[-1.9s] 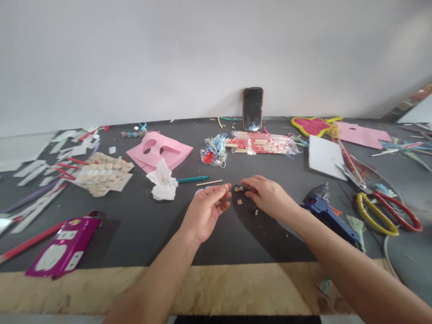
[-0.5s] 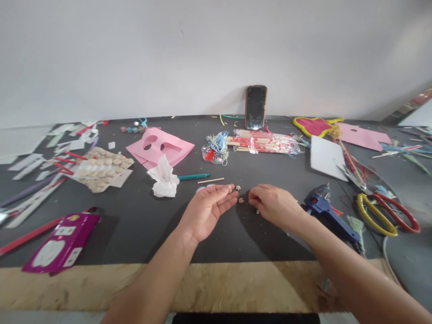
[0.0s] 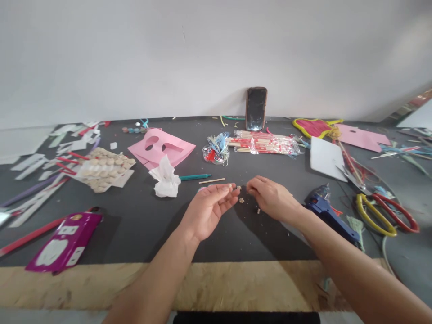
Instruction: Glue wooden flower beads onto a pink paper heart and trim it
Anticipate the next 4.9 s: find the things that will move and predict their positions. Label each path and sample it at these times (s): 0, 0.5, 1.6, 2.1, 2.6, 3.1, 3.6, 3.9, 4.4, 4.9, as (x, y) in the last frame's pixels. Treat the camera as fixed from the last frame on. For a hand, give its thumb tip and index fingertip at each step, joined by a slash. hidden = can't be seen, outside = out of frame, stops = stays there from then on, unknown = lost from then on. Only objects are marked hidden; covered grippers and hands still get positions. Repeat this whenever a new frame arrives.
wooden flower bead: hidden (246, 195) (256, 194) (255, 193) (269, 202) (289, 216) stops
left hand: (228, 185)/(231, 185) (245, 197)/(246, 198) (245, 220)/(248, 226) (240, 210)/(252, 210) (268, 196)/(265, 185) (248, 186)/(258, 187) unknown
right hand: (251, 190)/(247, 194) (253, 186)/(251, 191) (273, 200)/(267, 203) (261, 195)/(259, 200) (271, 178)/(272, 187) (343, 176)/(337, 186) (343, 181)/(333, 192) (425, 197)/(412, 204) (328, 240)/(324, 246) (289, 223)/(281, 217)

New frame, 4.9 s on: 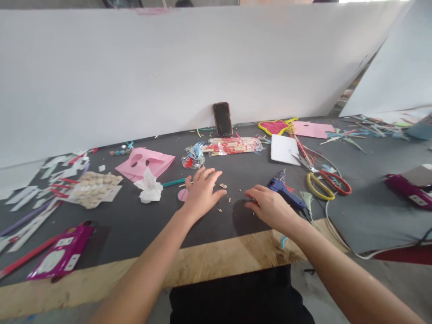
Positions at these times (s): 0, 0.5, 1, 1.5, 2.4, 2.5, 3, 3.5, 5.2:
left hand: (223, 190)/(222, 174) (223, 204)/(227, 190) (273, 224)/(262, 189) (257, 210)/(258, 205) (269, 251)/(276, 259) (272, 258)/(277, 267) (219, 192)/(219, 198) (225, 189)/(232, 193) (254, 215)/(254, 216)
right hand: (250, 203)/(246, 200) (255, 211)/(254, 219) (281, 185)/(278, 189) (270, 207)/(262, 210) (236, 297)/(237, 298) (238, 298)/(236, 299) (243, 246)/(246, 255) (228, 195)/(220, 190) (301, 178)/(297, 187)

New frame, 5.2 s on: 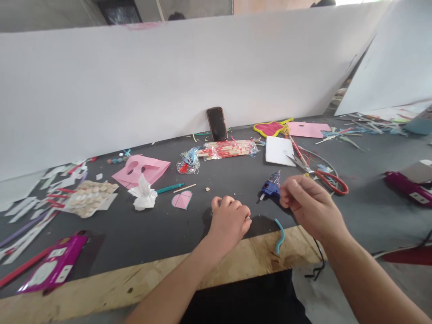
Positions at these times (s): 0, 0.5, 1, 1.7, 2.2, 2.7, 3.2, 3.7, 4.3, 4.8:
wooden flower bead: (231, 199) (231, 199) (231, 199) (231, 199) (230, 198) (226, 193) (213, 187) stops
left hand: (248, 218)/(248, 220) (206, 196)/(206, 196) (207, 197)/(208, 196) (204, 199)/(208, 196) (207, 202)/(209, 199) (206, 196)/(209, 193) (209, 212)/(214, 210) (214, 208)/(216, 211) (215, 201)/(215, 201) (217, 211)/(223, 207)

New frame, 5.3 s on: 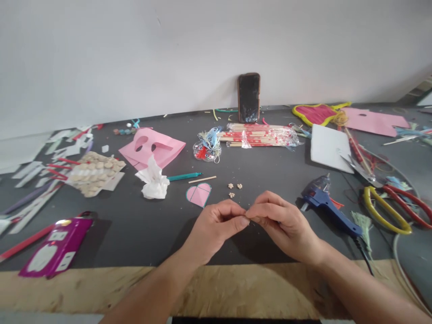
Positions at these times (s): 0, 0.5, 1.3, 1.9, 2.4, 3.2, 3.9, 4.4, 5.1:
blue hot glue gun: (327, 204) (327, 204) (327, 204) (327, 204) (327, 204) (327, 204) (328, 208) (348, 200) (293, 212)
thin metal pin: hidden hidden hidden (252, 227) hidden hidden hidden hidden (240, 205)
left hand: (250, 218)/(250, 223) (250, 221)/(250, 223) (253, 224)/(253, 231) (254, 232)/(252, 236) (215, 191)/(215, 191) (154, 185)/(155, 185) (242, 220)/(238, 217) (241, 210)/(242, 212) (241, 204)/(238, 205)
right hand: (256, 214)/(246, 217) (267, 210)/(251, 205) (273, 238)/(264, 227) (262, 233)/(249, 231) (259, 197)/(252, 194) (240, 172)/(237, 172) (329, 220)/(329, 201) (350, 213)/(326, 216) (300, 219)/(278, 205)

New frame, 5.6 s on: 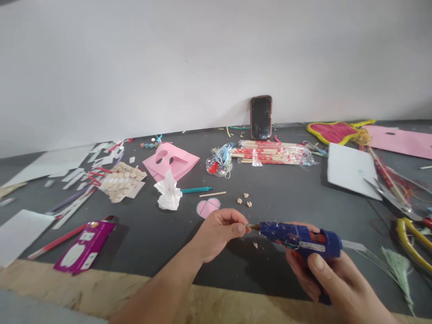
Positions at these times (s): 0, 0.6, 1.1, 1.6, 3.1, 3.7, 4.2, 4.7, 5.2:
blue hot glue gun: (300, 239) (299, 239) (300, 240) (301, 241) (301, 242) (302, 242) (309, 238) (415, 247) (355, 252)
right hand: (307, 250)/(286, 229) (306, 250)/(287, 229) (306, 250)/(287, 228) (307, 251)/(287, 228) (304, 251)/(289, 234) (306, 253)/(289, 233) (321, 245)/(294, 231) (385, 255)/(382, 217) (361, 261)/(351, 233)

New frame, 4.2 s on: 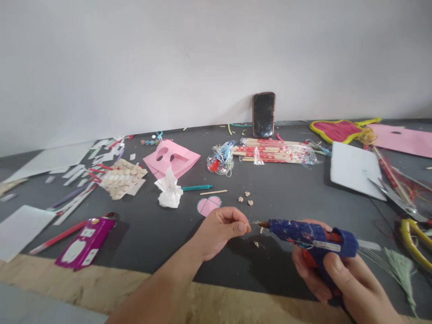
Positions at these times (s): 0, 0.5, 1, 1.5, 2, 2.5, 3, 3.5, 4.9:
blue hot glue gun: (313, 238) (422, 249) (358, 252) (368, 258) stops
wooden flower bead: (257, 244) (257, 244) (257, 244) (257, 244) (255, 243) (263, 246) (262, 245) (261, 248) (261, 253)
thin metal pin: (251, 225) (252, 228) (253, 231) (252, 227) (251, 223) (261, 245) hidden hidden hidden
left hand: (249, 225)/(245, 227) (252, 230)/(247, 233) (249, 230)/(246, 232) (245, 221)/(243, 226) (247, 223)/(245, 227) (264, 247)/(258, 248) (265, 248)/(259, 248) (264, 252)/(257, 251) (265, 257)/(260, 257)
right hand: (326, 247)/(297, 231) (392, 257)/(389, 219) (365, 263)/(355, 234) (271, 234)/(262, 229) (262, 241)/(255, 244) (266, 243)/(266, 246) (266, 245)/(262, 247) (267, 250)/(261, 252) (269, 254)/(260, 257)

